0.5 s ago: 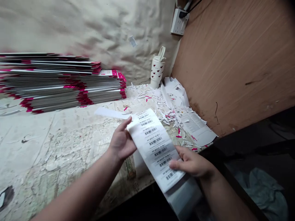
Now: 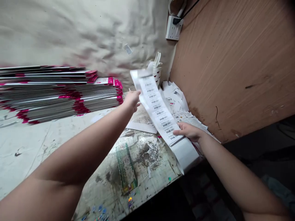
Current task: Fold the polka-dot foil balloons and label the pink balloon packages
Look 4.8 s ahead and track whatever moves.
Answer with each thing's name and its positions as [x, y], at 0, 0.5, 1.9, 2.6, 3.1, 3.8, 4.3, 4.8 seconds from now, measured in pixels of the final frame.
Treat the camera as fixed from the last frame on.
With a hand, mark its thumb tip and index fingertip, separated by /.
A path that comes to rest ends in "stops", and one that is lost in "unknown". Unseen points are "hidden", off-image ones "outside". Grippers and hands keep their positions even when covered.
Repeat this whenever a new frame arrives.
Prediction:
long strip of barcode labels: [162, 120] [171, 125] hidden hidden hidden [153, 139] stops
white paper band: hidden [121, 126] [68, 174] [114, 152] stops
bundle of pink birthday balloon packages: hidden hidden outside [16, 75] [18, 68] [68, 175] [70, 210] [105, 184]
right hand: [174, 134]/[170, 131] [171, 124]/[175, 120] [26, 85]/[24, 80] [43, 77]/[34, 65] [52, 72]/[43, 68] [83, 173]/[40, 173] outside/[109, 166] [104, 211]/[103, 191]

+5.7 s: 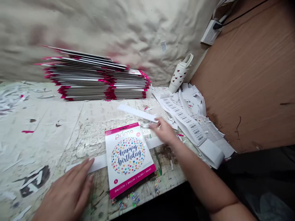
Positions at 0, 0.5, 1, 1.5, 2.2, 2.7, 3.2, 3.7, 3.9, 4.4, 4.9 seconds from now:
long strip of barcode labels: [190, 125] [184, 115] [184, 123] [179, 124] [175, 124] [184, 129] stops
white paper band: [100, 162] [100, 162] [100, 162] [100, 162] [100, 162] [100, 162] [100, 166] [106, 157] [121, 152] [127, 153] [128, 152]
white barcode sticker: hidden hidden hidden hidden [175, 97] [159, 114] [147, 118] [137, 110] [119, 124] [123, 136] [122, 137]
left hand: [90, 179]/[95, 157] [153, 116]/[150, 112] [173, 102]/[173, 105] [170, 103]/[173, 104] [174, 98]/[175, 100] [152, 90]/[148, 94] [90, 175]/[79, 178] [113, 153]/[109, 157] [125, 151]/[118, 157] [127, 152]/[124, 155] [131, 149]/[128, 154]
right hand: [151, 126]/[155, 120] [178, 102]/[179, 94] [179, 106]/[178, 100] [180, 107]/[178, 104] [182, 104]/[180, 99] [164, 136]/[165, 114] [159, 142]/[152, 121] [143, 139]/[142, 116] [131, 155]/[127, 132] [142, 161]/[131, 141] [141, 164]/[129, 143]

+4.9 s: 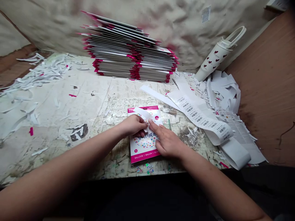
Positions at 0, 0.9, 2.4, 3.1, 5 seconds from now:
white paper band: [147, 128] [145, 128] [134, 125] [141, 128] hidden
white barcode sticker: [143, 114] [150, 114] [148, 123] [147, 126] outside
left hand: [150, 127]/[147, 130] [151, 146]/[143, 129] [153, 146]/[150, 130] [154, 153]/[154, 138] [52, 125]/[51, 109]
right hand: [157, 142]/[149, 121] [158, 141]/[158, 123] [153, 121]/[157, 121] [150, 137]/[147, 125] [140, 63]/[141, 61]

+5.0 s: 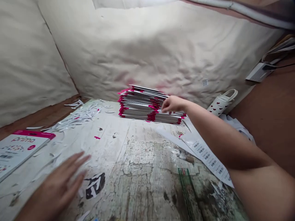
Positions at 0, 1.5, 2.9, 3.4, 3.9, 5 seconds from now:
white paper band: hidden [171, 138] [175, 137] [169, 134] [151, 149] [159, 179]
right hand: [163, 113]/[163, 112] [175, 142]/[174, 143] [180, 144]/[175, 142] [177, 142]/[176, 138] [165, 163]/[159, 158] [152, 95]/[152, 89]

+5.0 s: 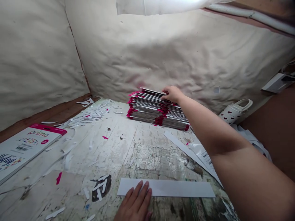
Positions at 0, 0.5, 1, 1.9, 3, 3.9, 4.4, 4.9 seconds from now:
long strip of barcode labels: [206, 160] [206, 160] [206, 160] [206, 160] [228, 173] [247, 191] [236, 183] [248, 195]
white paper band: [166, 188] [166, 188] [166, 188] [166, 188] [166, 188] [166, 188] [166, 188] [148, 185]
bundle of pink birthday balloon packages: [154, 92] [153, 88] [157, 203] outside [169, 189] stops
white barcode sticker: [22, 148] [22, 148] [22, 148] [22, 148] hidden hidden [214, 145] [185, 149]
left hand: [147, 208]/[151, 192] [147, 208]/[151, 192] [131, 174]/[145, 165] outside [155, 193]/[158, 176] [234, 155]/[234, 154] [228, 152]/[233, 153] [164, 165]/[161, 161]
right hand: [161, 98]/[162, 92] [165, 95]/[161, 90] [195, 187]/[183, 185] outside [218, 154]/[220, 153] [244, 166]/[244, 162] [254, 172]/[249, 168] [207, 194]/[200, 161]

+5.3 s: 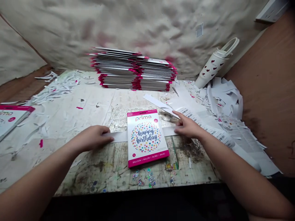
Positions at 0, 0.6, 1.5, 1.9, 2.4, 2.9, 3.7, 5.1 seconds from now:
white paper band: [122, 136] [137, 135] [145, 132] [146, 133] [145, 132] [138, 132] [134, 129] [120, 137]
bundle of pink birthday balloon packages: [146, 138] [146, 138] [146, 138] [146, 138] [146, 138] [146, 138] [141, 133] [125, 133]
white barcode sticker: [167, 108] [139, 112] [141, 124] [140, 124] [149, 121] [146, 131] [146, 128] [124, 132]
left hand: [115, 138]/[108, 141] [141, 132]/[134, 135] [146, 131]/[144, 132] [145, 133]/[146, 135] [150, 151]/[147, 135] [150, 152]/[148, 137] [132, 139]/[127, 126] [117, 153]/[113, 127]
right hand: [176, 130]/[172, 112] [146, 138]/[143, 116] [158, 149]/[148, 127] [159, 151]/[146, 131] [155, 128]/[156, 121] [149, 131]/[154, 126] [156, 137]/[156, 127] [137, 126]/[140, 111]

